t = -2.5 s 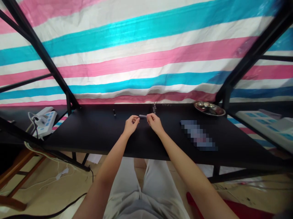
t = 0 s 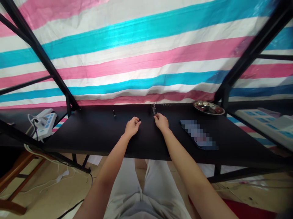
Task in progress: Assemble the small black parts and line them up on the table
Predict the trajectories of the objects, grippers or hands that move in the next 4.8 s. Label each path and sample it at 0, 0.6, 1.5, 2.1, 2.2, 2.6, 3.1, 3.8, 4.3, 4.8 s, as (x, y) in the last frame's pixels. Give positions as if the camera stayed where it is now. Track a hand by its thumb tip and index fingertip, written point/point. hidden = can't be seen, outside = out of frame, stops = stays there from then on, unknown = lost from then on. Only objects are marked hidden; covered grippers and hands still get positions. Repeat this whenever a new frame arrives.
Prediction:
small black pen-like part: (139, 120) (139, 119) (149, 112) (150, 113) (150, 113) (149, 114) hidden hidden hidden hidden
small black pen-like part: (114, 113) (114, 113) (114, 113) (114, 113) (114, 113) (114, 113) (114, 113) (114, 114) (117, 114) (134, 117)
left hand: (140, 122)/(139, 121) (141, 120)/(139, 120) (151, 113)/(150, 113) (151, 114)/(150, 114) (151, 114)/(150, 114) (151, 115)/(149, 115) (148, 117)/(147, 115) (120, 115)/(109, 113) (120, 112)/(119, 112) (133, 117)/(134, 115)
right hand: (155, 116)/(154, 117) (154, 114)/(154, 115) (154, 114)/(154, 115) (154, 115)/(154, 115) (154, 115)/(154, 115) (154, 115)/(154, 115) (155, 116)/(156, 114) (155, 115)/(155, 115) (154, 114)/(154, 115) (144, 119)/(143, 118)

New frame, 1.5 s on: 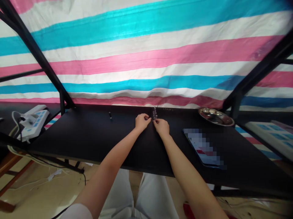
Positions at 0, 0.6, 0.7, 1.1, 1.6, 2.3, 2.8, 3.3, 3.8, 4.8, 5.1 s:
small black pen-like part: (110, 116) (110, 116) (110, 116) (110, 116) (110, 116) (110, 116) (113, 117) (131, 122) (135, 124) (136, 126) (137, 126)
left hand: (150, 119)/(149, 119) (151, 120)/(150, 120) (151, 121)/(149, 121) (151, 122)/(148, 121) (147, 124)/(146, 122) (115, 120)/(103, 116) (116, 117)/(115, 116) (129, 124)/(131, 121) (133, 129)/(136, 125) (134, 127)/(132, 128) (135, 130)/(134, 126)
right hand: (154, 121)/(153, 121) (154, 121)/(153, 121) (154, 121)/(153, 121) (154, 121)/(154, 121) (155, 122)/(156, 120) (155, 123)/(156, 123) (153, 122)/(154, 122) (142, 127)/(141, 125) (139, 129)/(137, 128) (139, 128)/(138, 129) (141, 128)/(141, 132)

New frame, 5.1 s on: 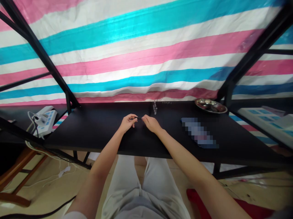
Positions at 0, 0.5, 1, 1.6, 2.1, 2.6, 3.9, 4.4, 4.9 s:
small black pen-like part: (139, 118) (139, 118) (139, 119) (138, 119) (136, 118) (136, 117) (150, 115) (149, 115) hidden
small translucent cap: hidden hidden hidden hidden (139, 118) (140, 119) (156, 115) stops
left hand: (138, 119)/(137, 117) (137, 120)/(137, 118) (137, 117)/(135, 123) (136, 115)/(130, 122) (134, 114)/(133, 121) (137, 118)/(136, 117) (152, 115)/(150, 115) (152, 117)/(150, 116) (147, 118)/(148, 112)
right hand: (143, 118)/(143, 122) (142, 116)/(143, 122) (142, 117)/(143, 122) (141, 118)/(142, 123) (141, 119)/(141, 119) (140, 120)/(139, 119) (155, 115)/(156, 116) stops

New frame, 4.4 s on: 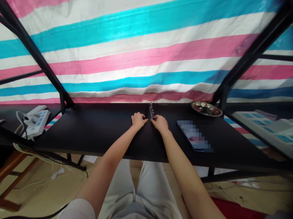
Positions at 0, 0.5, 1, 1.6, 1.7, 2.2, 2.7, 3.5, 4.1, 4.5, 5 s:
small black pen-like part: (145, 117) hidden hidden (140, 116) (141, 115) (141, 115) (142, 118) (142, 118) (142, 116) (125, 110) (109, 112)
small translucent cap: (152, 117) (152, 118) (152, 117) (149, 117) (147, 116) (145, 117) hidden hidden hidden hidden hidden
left hand: (147, 120)/(145, 118) (142, 121)/(143, 115) (144, 119)/(145, 117) (139, 117)/(140, 115) (139, 117)/(140, 115) (138, 117)/(139, 114) (142, 120)/(144, 114) (142, 119)/(142, 117) (142, 119)/(142, 118) (128, 113)/(127, 113) (110, 116)/(109, 116)
right hand: (151, 120)/(153, 119) (151, 120)/(153, 119) (152, 119)/(152, 118) (149, 120)/(149, 120) (148, 120)/(148, 121) (146, 120)/(146, 121) (145, 121)/(146, 122) (143, 120)/(144, 121) (142, 121)/(141, 120) stops

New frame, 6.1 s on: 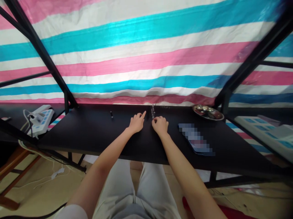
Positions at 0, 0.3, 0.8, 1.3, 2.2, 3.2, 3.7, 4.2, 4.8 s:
small black pen-like part: hidden hidden (137, 118) (134, 118) (136, 118) (137, 120) (137, 120) (138, 120) (118, 111)
small translucent cap: hidden hidden (154, 116) (153, 114) (142, 119) (140, 120) hidden hidden hidden
left hand: (143, 120)/(146, 113) (147, 118)/(150, 114) (137, 119)/(137, 118) (133, 119)/(133, 119) (135, 119)/(135, 118) (137, 121)/(137, 120) (136, 120)/(136, 119) (136, 121)/(137, 120) (117, 109)/(118, 108)
right hand: (154, 120)/(153, 121) (153, 121)/(152, 121) (153, 119)/(154, 119) (152, 117)/(153, 118) (144, 121)/(144, 121) (141, 122)/(140, 121) stops

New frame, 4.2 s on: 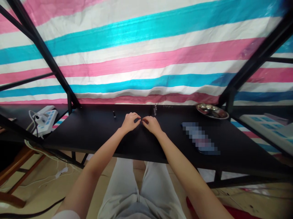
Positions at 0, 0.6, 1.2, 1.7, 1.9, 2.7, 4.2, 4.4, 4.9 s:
small black pen-like part: (141, 119) (121, 111) (118, 114) stops
small black pen-like part: hidden hidden hidden hidden hidden (123, 103) (137, 118) stops
left hand: (139, 120)/(140, 119) (120, 108)/(121, 108) (117, 112)/(117, 112) (117, 113)/(117, 112) (116, 113)/(117, 112) (125, 106)/(126, 104) (137, 118)/(136, 117) stops
right hand: (143, 122)/(142, 121) (143, 122)/(142, 123) (143, 122)/(142, 123) (144, 122)/(142, 123) (144, 122)/(142, 123) (148, 119)/(147, 119) (150, 118)/(153, 114) (150, 118)/(153, 114) (148, 120)/(148, 117)

